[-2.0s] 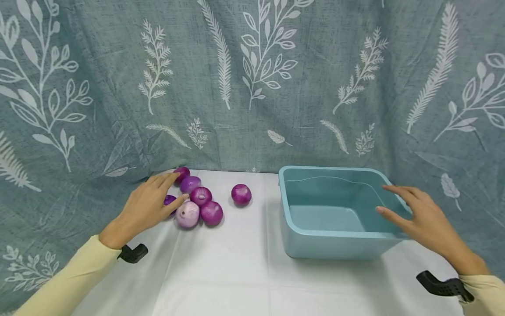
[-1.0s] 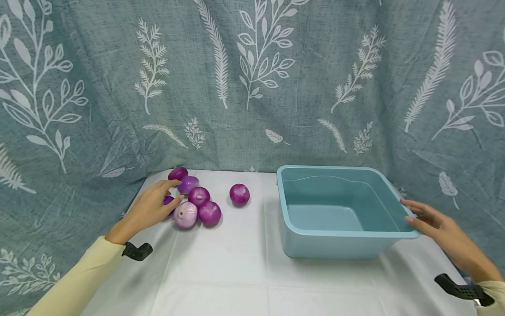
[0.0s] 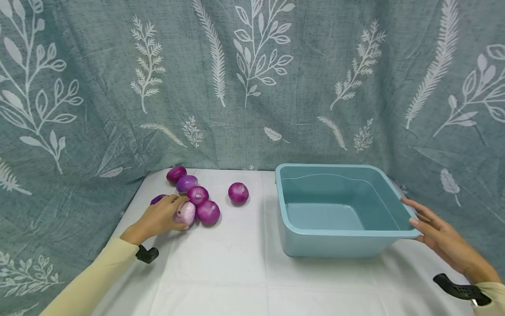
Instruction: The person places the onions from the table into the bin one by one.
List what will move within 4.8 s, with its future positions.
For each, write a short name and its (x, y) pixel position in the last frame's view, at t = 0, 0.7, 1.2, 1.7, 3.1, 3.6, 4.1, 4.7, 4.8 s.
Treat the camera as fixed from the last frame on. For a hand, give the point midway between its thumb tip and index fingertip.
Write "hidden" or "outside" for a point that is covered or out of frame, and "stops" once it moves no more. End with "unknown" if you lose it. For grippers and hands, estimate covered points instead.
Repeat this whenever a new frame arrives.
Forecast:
pale pink onion: (185, 213) (184, 210) (189, 203) (204, 196) (275, 186) (300, 199) (311, 224) stops
left hand: (196, 211) (195, 208) (201, 201) (216, 194) (283, 188) (306, 199) (296, 201) (230, 193) (221, 191)

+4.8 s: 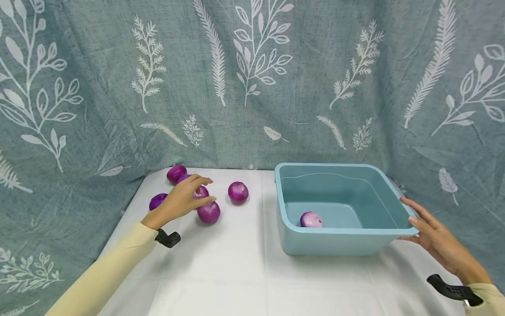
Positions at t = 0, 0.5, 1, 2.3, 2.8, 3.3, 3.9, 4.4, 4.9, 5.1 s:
dark purple onion: (159, 202) (159, 202) (159, 202) (161, 203) (161, 200) (170, 196) (190, 191) (206, 190) (228, 191) (238, 192)
left hand: (221, 190) (180, 190) (164, 198) (171, 200) (171, 197) (181, 193) (199, 190) (215, 189) (235, 190) (245, 190)

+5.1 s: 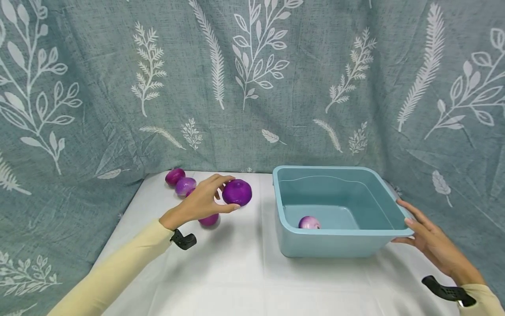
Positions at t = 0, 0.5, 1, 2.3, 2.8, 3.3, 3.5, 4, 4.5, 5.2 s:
dark purple onion: (237, 193) (260, 190) (286, 199) (356, 227) stops
magenta onion: (208, 219) (208, 219) (208, 219) (208, 219) (208, 219) (208, 213) (208, 213) (210, 210) (219, 207) (241, 192)
left hand: (244, 192) (266, 189) (290, 199) (219, 208) (215, 212) (215, 212) (215, 211) (217, 209) (227, 206) (247, 196)

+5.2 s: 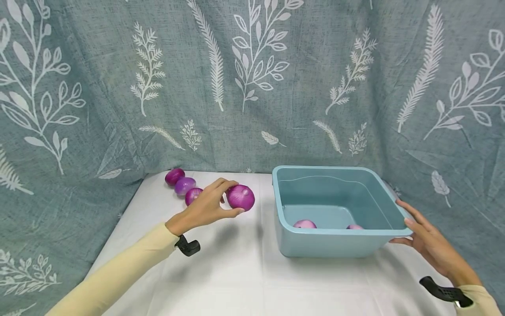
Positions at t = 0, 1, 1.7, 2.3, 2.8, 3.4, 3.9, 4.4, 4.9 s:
magenta onion: (241, 198) (285, 197) hidden hidden hidden hidden hidden hidden hidden
left hand: (247, 197) (289, 196) (285, 199) (248, 189) (244, 191) stops

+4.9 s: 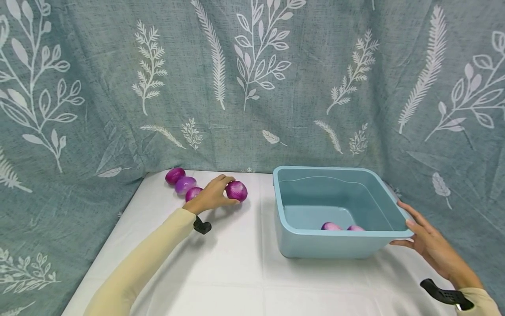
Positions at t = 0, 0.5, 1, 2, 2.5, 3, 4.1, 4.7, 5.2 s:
magenta onion: (237, 191) (242, 189) (251, 181) (285, 186) (296, 202) (297, 218) stops
left hand: (244, 190) (249, 187) (257, 181) (288, 186) (299, 201) (289, 203) (204, 196) stops

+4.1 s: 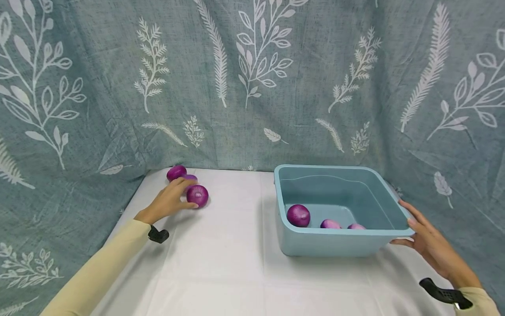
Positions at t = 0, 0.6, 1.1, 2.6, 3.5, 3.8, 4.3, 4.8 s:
magenta onion: (197, 196) (198, 196) (199, 196) (211, 193) (241, 189) (254, 188) (272, 186) (288, 194)
left hand: (205, 193) (205, 195) (206, 194) (219, 192) (248, 189) (259, 186) (277, 186) (292, 194)

